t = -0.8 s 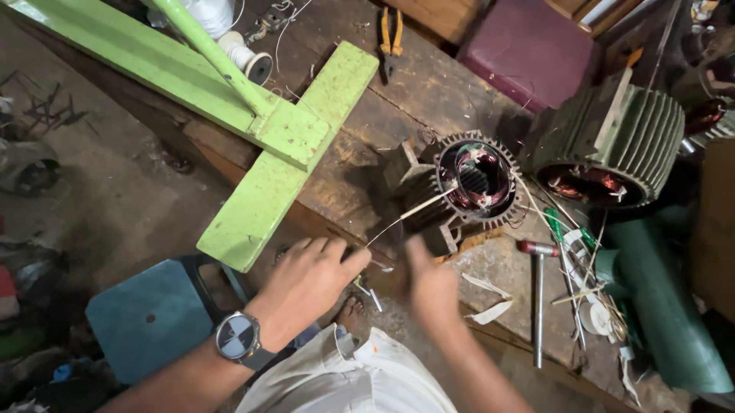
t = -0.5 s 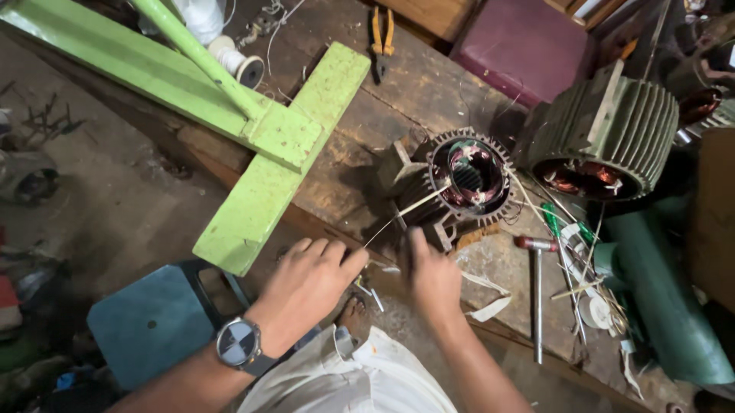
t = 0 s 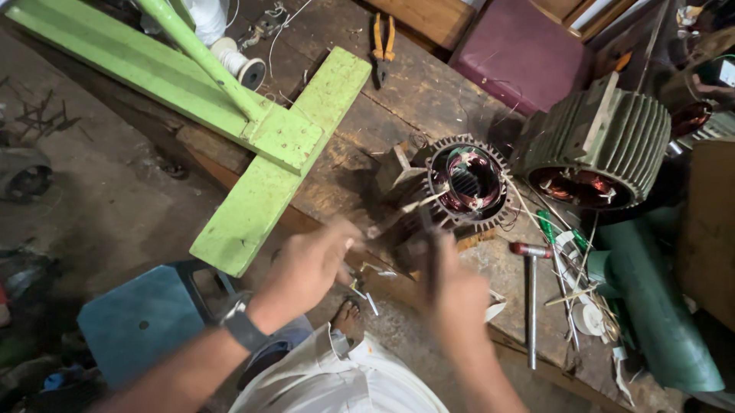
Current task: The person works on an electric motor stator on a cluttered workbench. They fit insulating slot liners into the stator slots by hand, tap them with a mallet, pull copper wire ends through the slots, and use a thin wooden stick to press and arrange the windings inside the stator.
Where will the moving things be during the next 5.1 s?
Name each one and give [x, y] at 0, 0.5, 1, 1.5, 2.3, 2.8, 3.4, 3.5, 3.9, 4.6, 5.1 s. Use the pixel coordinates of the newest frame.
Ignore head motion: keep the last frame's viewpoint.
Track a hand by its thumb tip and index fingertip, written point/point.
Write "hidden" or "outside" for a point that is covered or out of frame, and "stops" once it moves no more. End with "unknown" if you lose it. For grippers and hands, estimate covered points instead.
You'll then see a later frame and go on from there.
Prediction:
dark flat scraping blade: [430, 239] [401, 236] [400, 260] [439, 249] [409, 243] [465, 235] [401, 231] [357, 266] [438, 247] [556, 219] [513, 150]
long cream-sleeved copper lead wire: [407, 208] [401, 214] [404, 217] [406, 217] [408, 227] [408, 201] [404, 217] [398, 220] [391, 220] [430, 127] [430, 127]
left hand: [345, 254]/[355, 247] [332, 268]/[350, 255] [367, 257]/[359, 228] [363, 255]/[367, 250] [353, 295]/[356, 285] [360, 254]/[371, 241] [331, 273]/[337, 267] [325, 273]/[332, 265] [298, 262]/[299, 255] [446, 270]/[399, 212] [437, 242]/[419, 201]
right hand: [419, 266]/[423, 242] [380, 269]/[390, 255] [393, 284]/[399, 267] [429, 274]/[436, 265] [395, 272]/[401, 257] [456, 258]/[461, 251] [378, 273]/[391, 257] [369, 273]/[379, 258] [377, 302]/[384, 290] [543, 219]/[532, 210] [501, 149]/[483, 149]

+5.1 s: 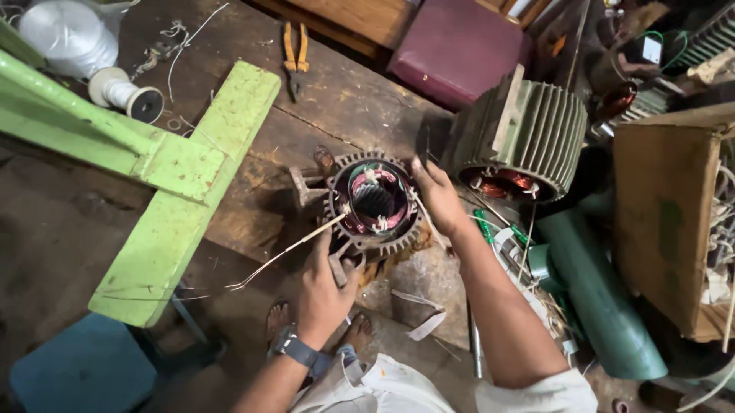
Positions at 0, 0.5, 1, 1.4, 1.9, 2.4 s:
small finned motor stator with copper windings: [372, 203] [392, 203] stops
dark flat scraping blade: [426, 155] [465, 232] [445, 310] [401, 287] [384, 325] [359, 293]
short cream-sleeved copper lead wire: [430, 221] [430, 221] [430, 221] [384, 273] [388, 273] [378, 281]
left hand: [353, 262]/[327, 221] [332, 206]/[353, 165] [344, 290]/[334, 285] [361, 320]/[355, 325] [375, 256]/[372, 244] [333, 328]/[336, 327]
right hand: [411, 156]/[398, 156] [451, 239]/[447, 230] [423, 312]/[427, 300] [377, 305]/[375, 312] [369, 343]/[376, 336] [378, 315]/[389, 298]

